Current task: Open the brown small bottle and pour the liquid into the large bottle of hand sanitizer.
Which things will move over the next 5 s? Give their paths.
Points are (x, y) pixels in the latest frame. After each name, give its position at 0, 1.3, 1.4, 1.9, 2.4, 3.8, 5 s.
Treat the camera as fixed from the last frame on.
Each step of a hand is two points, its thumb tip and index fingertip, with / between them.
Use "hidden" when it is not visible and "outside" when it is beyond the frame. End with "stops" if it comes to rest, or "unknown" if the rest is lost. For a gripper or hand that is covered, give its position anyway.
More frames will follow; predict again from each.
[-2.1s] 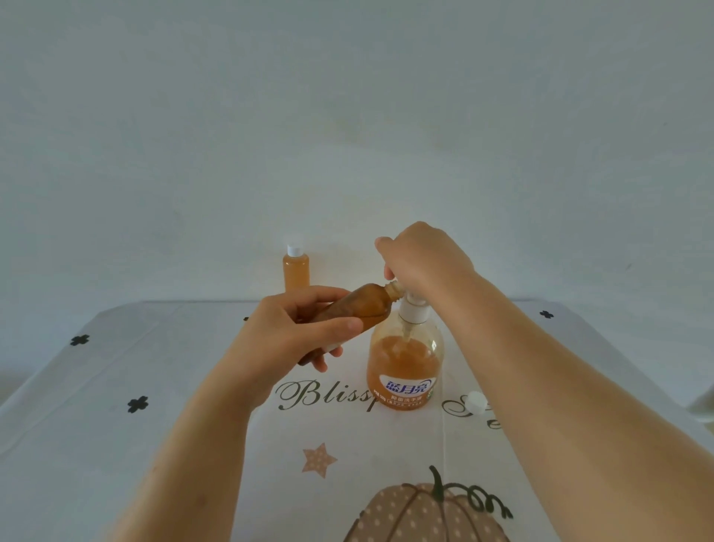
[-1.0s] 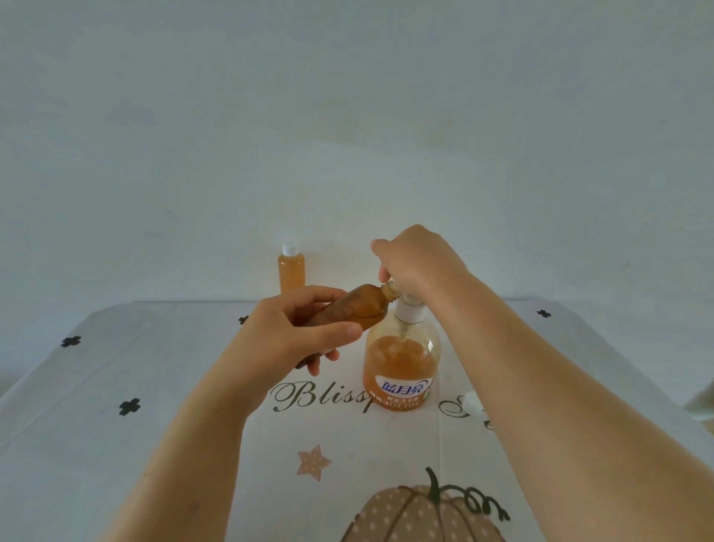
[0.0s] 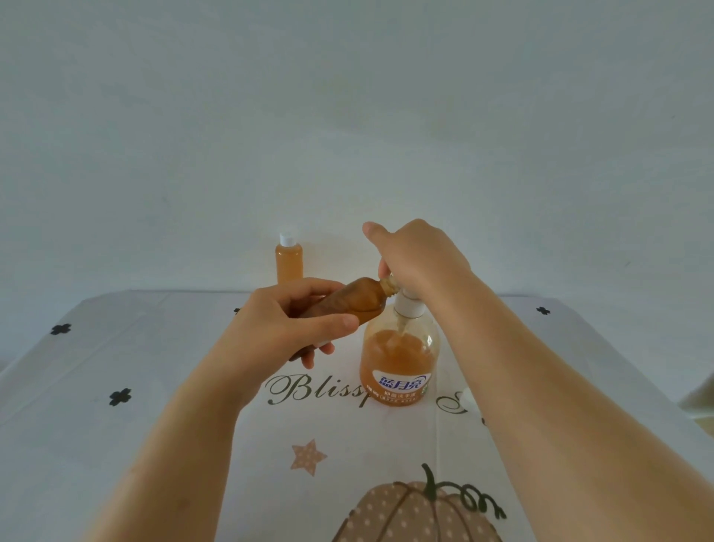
right hand: (372, 219)/(383, 264) (383, 234)/(384, 263) (384, 224)/(388, 255) (384, 230)/(385, 261) stops

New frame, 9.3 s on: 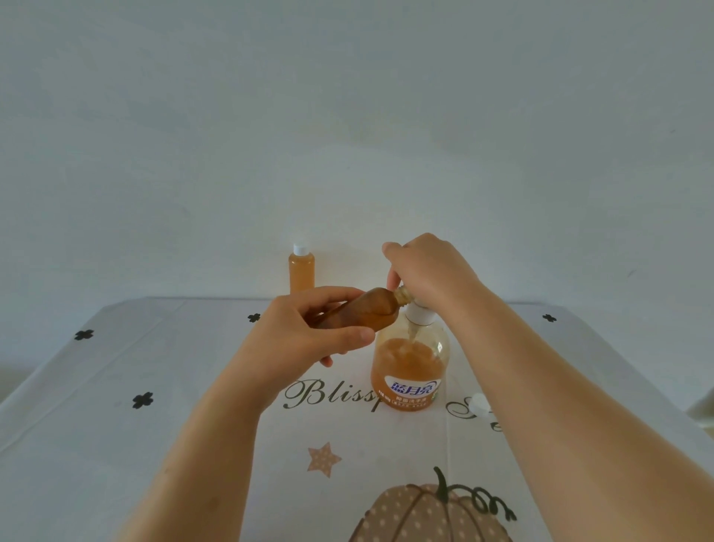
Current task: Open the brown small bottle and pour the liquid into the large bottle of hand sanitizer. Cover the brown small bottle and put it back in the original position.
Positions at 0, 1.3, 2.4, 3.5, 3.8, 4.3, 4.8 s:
small brown bottle: (355, 314) (356, 315) (357, 322) (357, 327) (360, 327) (364, 343) (420, 391)
left hand: (373, 334)/(373, 298) (374, 336)/(375, 298) (375, 335)/(378, 305) (373, 336)/(374, 306) (378, 341)/(377, 305) (383, 359)/(376, 324) (440, 406)/(422, 362)
right hand: (394, 249)/(392, 277) (395, 247)/(393, 277) (397, 248)/(394, 278) (397, 251)/(396, 278) (404, 242)/(398, 268) (436, 219)/(428, 241) (484, 346)/(480, 347)

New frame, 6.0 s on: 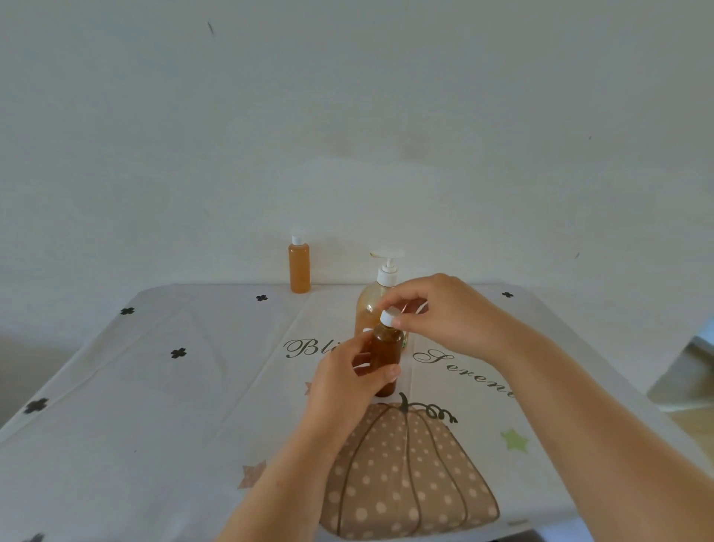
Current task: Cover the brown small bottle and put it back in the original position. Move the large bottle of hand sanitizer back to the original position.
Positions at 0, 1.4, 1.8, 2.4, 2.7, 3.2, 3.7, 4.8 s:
small brown bottle: (386, 358) (362, 348) (364, 356) (307, 324) (298, 297) (319, 264) (327, 264) (309, 263)
white bottle cap: (390, 317) (393, 321) (390, 321) (308, 281) (295, 264) (324, 238) (329, 241) (310, 237)
small orange bottle with white cap: (299, 265) (299, 265) (299, 265) (299, 265) (299, 265) (299, 265) (298, 262) (283, 264)
left hand: (399, 367)/(386, 335) (381, 356)/(377, 327) (381, 363)/(381, 338) (319, 322)/(306, 297) (322, 295)/(292, 281) (294, 262)/(281, 252) (305, 272)/(293, 262) (285, 279)/(280, 267)
right hand: (386, 316)/(372, 313) (383, 311)/(382, 317) (376, 316)/(397, 339) (332, 329)/(335, 305) (280, 319)/(304, 298) (315, 271)/(323, 259) (326, 281)/(334, 263) (338, 289)/(321, 272)

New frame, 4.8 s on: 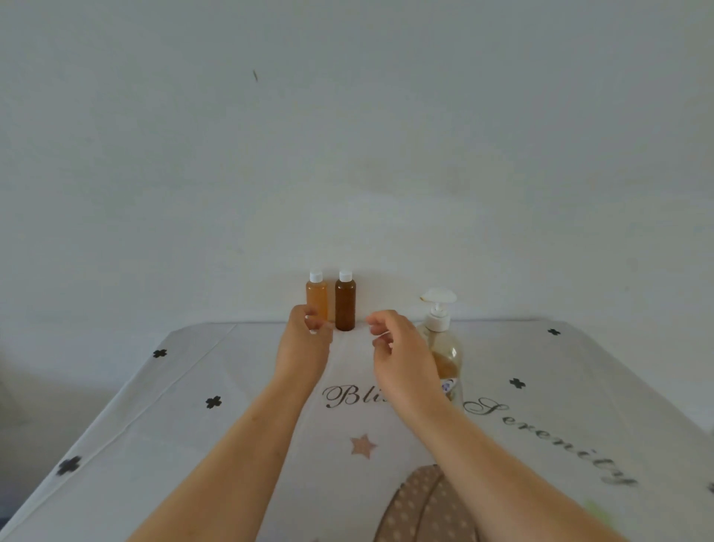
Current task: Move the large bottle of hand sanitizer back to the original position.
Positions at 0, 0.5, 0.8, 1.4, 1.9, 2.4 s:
large hand sanitizer pump bottle: (440, 358) (433, 362) (417, 336) (408, 309) stops
left hand: (325, 323)/(320, 310) (418, 369)/(401, 349) (407, 343)/(392, 326) (396, 320)/(393, 303) (397, 257)/(389, 246) (394, 251)/(395, 244)
right hand: (384, 336)/(366, 317) (438, 382)/(452, 346) (427, 358)/(433, 328) (399, 329)/(420, 305) (404, 327)/(424, 300) (406, 327)/(426, 300)

